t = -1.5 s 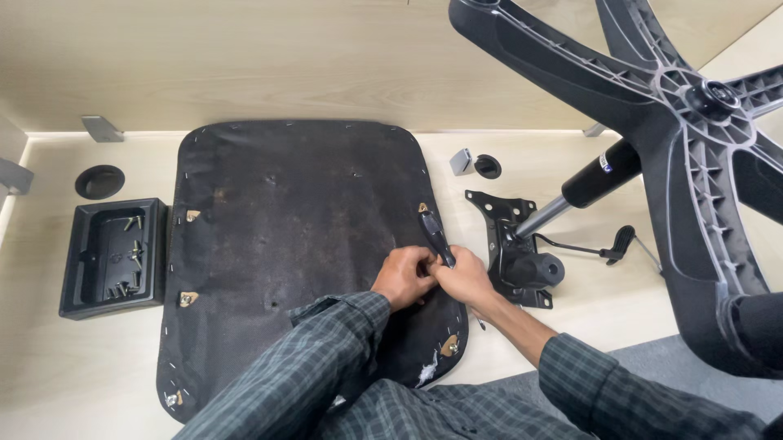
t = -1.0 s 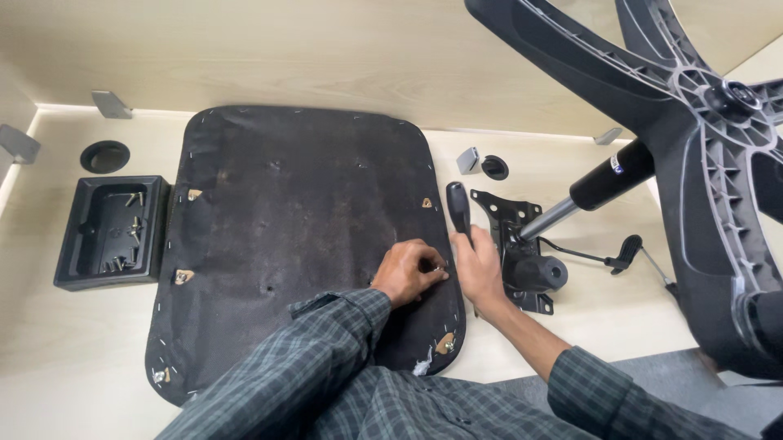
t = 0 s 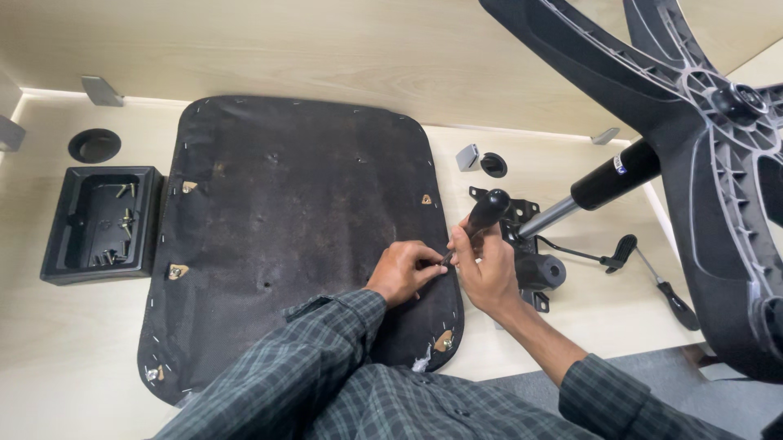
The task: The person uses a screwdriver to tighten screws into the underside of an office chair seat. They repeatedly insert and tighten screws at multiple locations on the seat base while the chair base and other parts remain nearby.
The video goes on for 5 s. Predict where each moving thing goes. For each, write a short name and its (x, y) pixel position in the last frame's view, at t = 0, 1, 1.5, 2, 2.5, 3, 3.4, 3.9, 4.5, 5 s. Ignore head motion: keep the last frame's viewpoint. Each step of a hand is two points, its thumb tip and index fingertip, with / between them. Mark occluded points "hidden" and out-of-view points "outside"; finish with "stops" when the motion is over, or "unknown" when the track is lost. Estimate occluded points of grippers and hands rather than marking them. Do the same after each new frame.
black-handled screwdriver: (477, 222) (466, 222) (478, 225) (470, 228) (467, 218) (462, 216) (453, 219) (446, 210) (439, 241) (460, 251)
right hand: (457, 232)/(463, 226) (445, 234)/(451, 210) (450, 233)/(465, 218) (444, 233)/(455, 224) (448, 228)/(460, 205) (447, 226)/(448, 205) (434, 230)/(451, 217) (435, 231)/(453, 203) (443, 242)/(454, 223) (437, 254)/(441, 257)

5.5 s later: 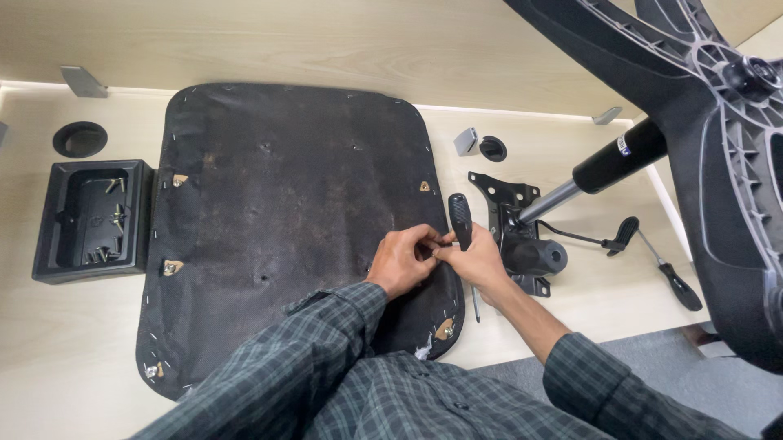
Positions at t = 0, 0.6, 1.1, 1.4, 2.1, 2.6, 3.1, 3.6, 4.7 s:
black-handled screwdriver: (465, 241) (476, 249) (474, 249) (485, 222) (495, 216) (487, 213) (469, 208) (471, 215) (471, 208)
right hand: (436, 251)/(445, 242) (441, 252)/(458, 253) (443, 253)/(454, 254) (466, 216)/(467, 217) (476, 206)/(474, 220) (465, 206)/(466, 213) (450, 222)/(458, 197) (448, 229)/(447, 212) (453, 222)/(455, 202)

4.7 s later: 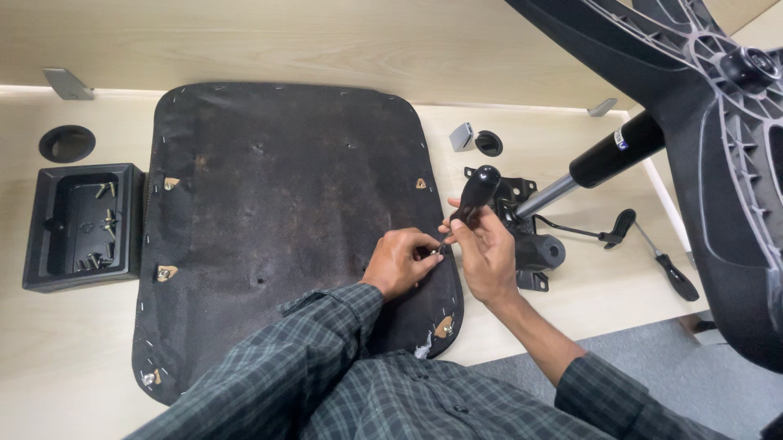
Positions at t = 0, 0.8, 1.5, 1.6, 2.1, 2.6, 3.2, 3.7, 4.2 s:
black-handled screwdriver: (469, 205) (460, 213) (475, 215) (482, 215) (473, 211) (457, 202) (473, 206) (484, 211) (461, 237)
right hand: (451, 220)/(453, 200) (437, 225)/(455, 213) (444, 225)/(457, 211) (450, 225)/(453, 210) (443, 223)/(456, 209) (443, 227)/(458, 210) (449, 221)/(455, 210) (460, 211)/(466, 228) (433, 247)/(448, 254)

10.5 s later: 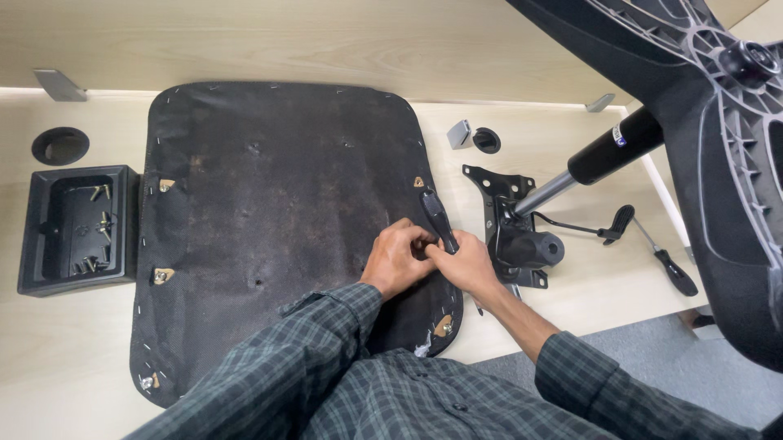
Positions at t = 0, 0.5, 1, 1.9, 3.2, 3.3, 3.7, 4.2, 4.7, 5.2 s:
black-handled screwdriver: (448, 241) (450, 243) (456, 237) (461, 235) (475, 200) (476, 199) (473, 204) (462, 200) (474, 200) (463, 200)
right hand: (430, 251)/(443, 258) (430, 249)/(443, 258) (433, 248)/(446, 254) (439, 244)/(447, 249) (450, 201)/(449, 209) (451, 199)/(449, 207) (453, 214)/(446, 213) (440, 212)/(445, 194) (446, 210)/(450, 203) (440, 212)/(450, 198)

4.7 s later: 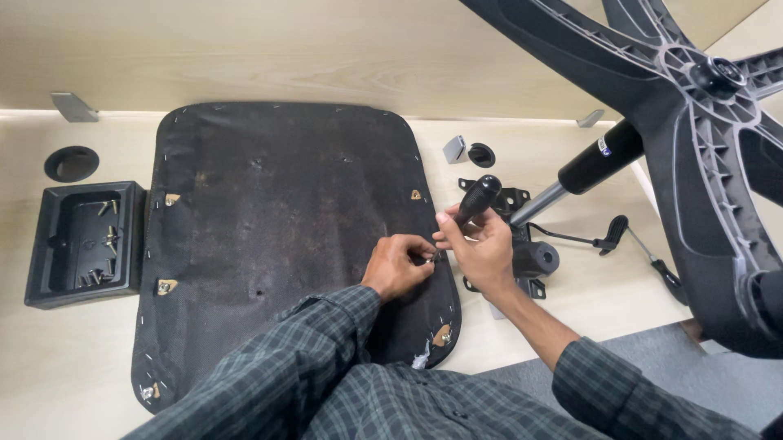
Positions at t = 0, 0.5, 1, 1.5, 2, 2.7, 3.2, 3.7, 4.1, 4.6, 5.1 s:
black-handled screwdriver: (470, 209) (460, 210) (457, 205) (467, 218) (463, 214) (462, 206) (453, 213) (459, 226) (463, 224) (464, 231) (459, 233)
left hand: (430, 266)/(432, 252) (437, 267)/(427, 257) (437, 270)/(427, 257) (436, 267)/(431, 256) (433, 270)/(431, 258) (435, 273)/(432, 261) (441, 274)/(437, 265) (440, 278)/(437, 264) (441, 277)/(437, 265) (438, 274)/(438, 261) (435, 274)/(434, 263)
right hand: (443, 219)/(447, 212) (437, 221)/(447, 208) (436, 223)/(445, 209) (439, 229)/(450, 221) (437, 227)/(446, 221) (441, 222)/(440, 219) (443, 233)/(437, 231) (440, 245)/(435, 241) (442, 244)/(434, 240) (443, 248)/(433, 247) (439, 251)/(433, 252)

